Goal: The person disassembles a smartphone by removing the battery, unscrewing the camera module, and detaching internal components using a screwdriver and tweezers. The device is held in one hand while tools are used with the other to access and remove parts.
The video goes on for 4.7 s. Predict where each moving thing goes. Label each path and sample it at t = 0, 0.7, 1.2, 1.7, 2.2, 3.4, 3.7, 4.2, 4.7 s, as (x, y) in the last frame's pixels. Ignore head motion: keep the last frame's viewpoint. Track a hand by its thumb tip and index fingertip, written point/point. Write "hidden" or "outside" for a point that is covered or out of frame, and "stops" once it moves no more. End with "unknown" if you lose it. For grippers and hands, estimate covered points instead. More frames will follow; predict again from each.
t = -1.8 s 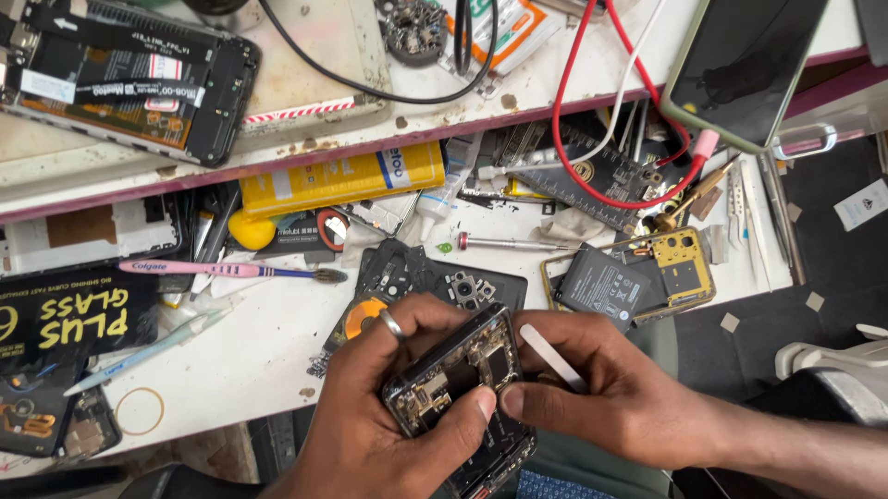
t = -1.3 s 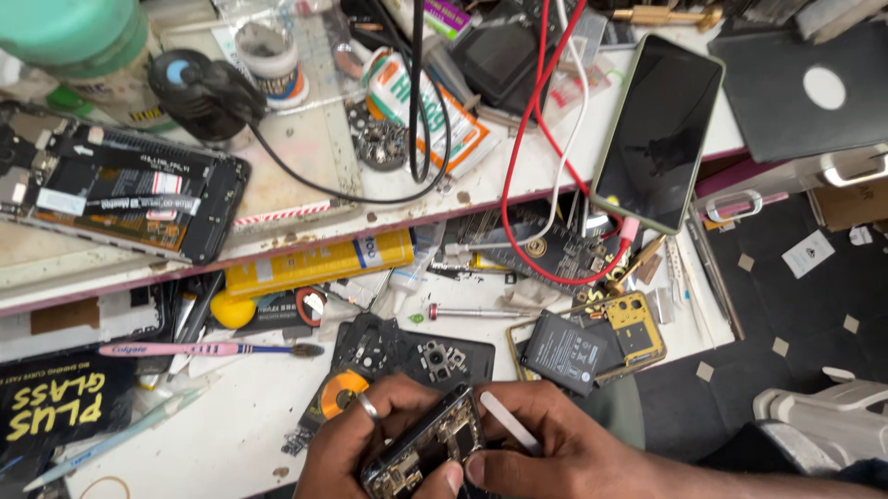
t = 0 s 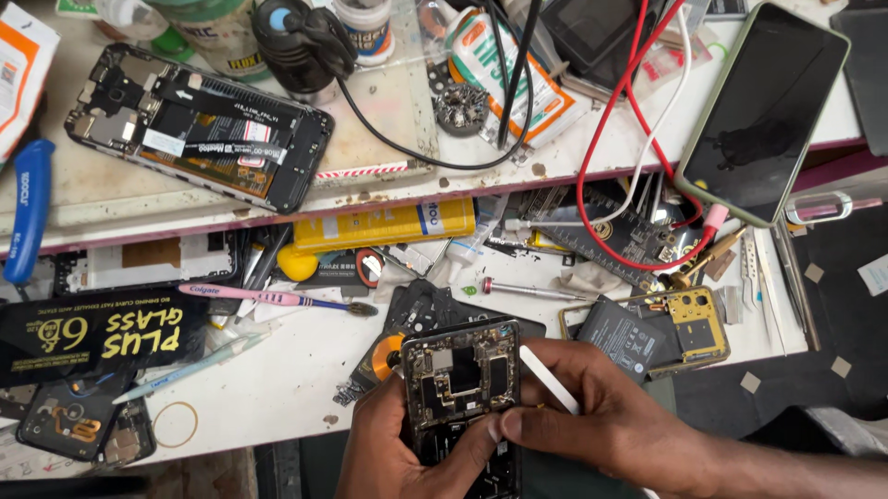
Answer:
opened black smartphone with exposed circuit board: (465, 413) (476, 414) (479, 407) (478, 406) (476, 403) (478, 409) (485, 412) (501, 423) (473, 407)
silver metal tweezers: (555, 384) (563, 386) (562, 386) (568, 384) (574, 393) (589, 423) (594, 418) (611, 437) (578, 419)
left hand: (491, 419)/(481, 364) (496, 432)/(474, 360) (494, 428)/(482, 359) (490, 422)/(482, 361) (486, 415)/(485, 372) (487, 419)/(492, 393) (492, 426)/(492, 389) (509, 449)/(494, 403) (493, 426)/(481, 382)
right hand: (502, 425)/(490, 409) (513, 418)/(502, 401) (514, 415)/(498, 395) (515, 417)/(485, 373) (518, 424)/(506, 390) (538, 446)/(545, 407) (539, 447)/(549, 411) (560, 471)/(572, 413) (534, 456)/(546, 401)

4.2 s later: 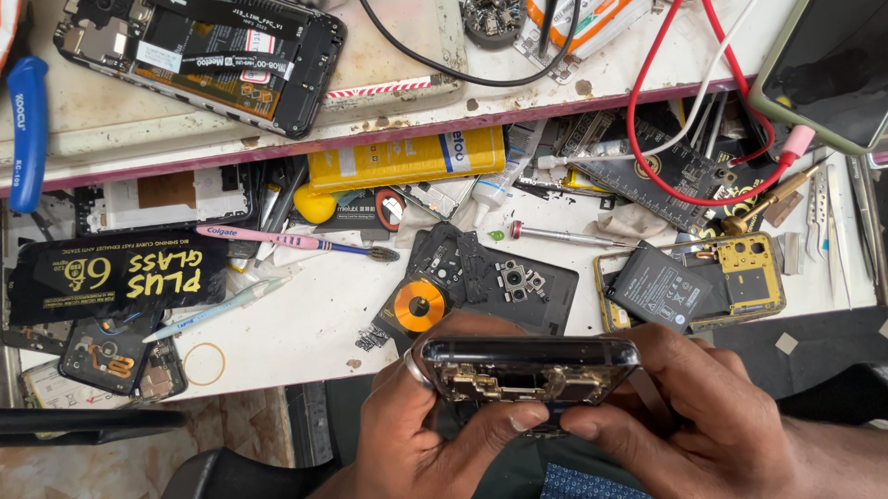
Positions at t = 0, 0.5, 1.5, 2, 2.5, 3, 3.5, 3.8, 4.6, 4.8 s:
opened black smartphone with exposed circuit board: (527, 377) (497, 358) (558, 356) (559, 356) (581, 356) (627, 378) (640, 389) (674, 450) (652, 417) (660, 423)
silver metal tweezers: (649, 396) (612, 376) (670, 373) (663, 363) (669, 357) (689, 384) (693, 391) (717, 378) (701, 362) (708, 365)
left hand: (537, 405)/(522, 357) (518, 380)/(506, 332) (580, 365)/(575, 320) (582, 363)/(577, 321) (580, 380)/(582, 331) (588, 393)/(607, 349) (593, 400)/(612, 359) (556, 422)/(636, 380) (559, 399)/(623, 361) (589, 395)/(630, 359)
right hand: (589, 427)/(606, 369) (560, 411)/(576, 355) (606, 392)/(614, 356) (603, 383)/(607, 351) (597, 396)/(604, 345) (611, 406)/(615, 369) (618, 407)/(621, 371) (632, 438)/(649, 379) (625, 419)/(630, 372) (628, 426)/(652, 331)

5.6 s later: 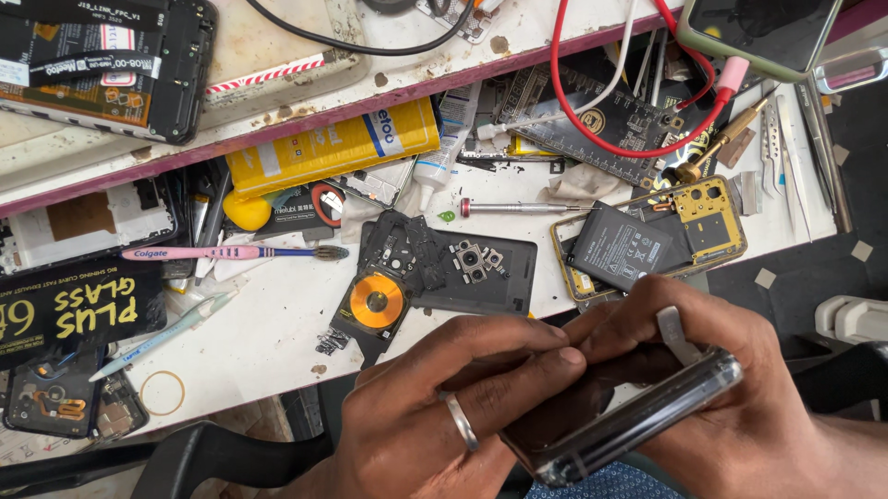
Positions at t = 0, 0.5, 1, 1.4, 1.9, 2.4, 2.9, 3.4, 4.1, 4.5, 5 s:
opened black smartphone with exposed circuit board: (627, 419) (607, 375) (602, 346) (584, 339) (585, 354) (566, 352) (549, 326) (534, 331) (496, 337) (462, 346) (474, 334)
silver metal tweezers: (676, 337) (658, 307) (669, 344) (664, 338) (671, 355) (670, 360) (662, 330) (647, 314) (598, 300) (554, 296) (557, 260)
left hand: (541, 392)/(576, 349) (533, 393)/(559, 338) (533, 387)/(555, 335) (544, 387)/(551, 340) (549, 375)/(555, 321) (538, 369)/(541, 337) (534, 366)/(535, 327) (525, 350)/(536, 308) (489, 357)/(490, 312) (461, 359)/(459, 332) (452, 366)/(456, 318)
right hand: (590, 408)/(600, 359) (578, 386)/(589, 341) (580, 383)/(587, 348) (583, 366)/(582, 339) (586, 373)/(583, 337) (590, 374)/(581, 341) (587, 367)/(579, 323) (575, 361)/(559, 306) (535, 347)/(516, 297) (504, 353)/(469, 296) (509, 312)/(503, 286)

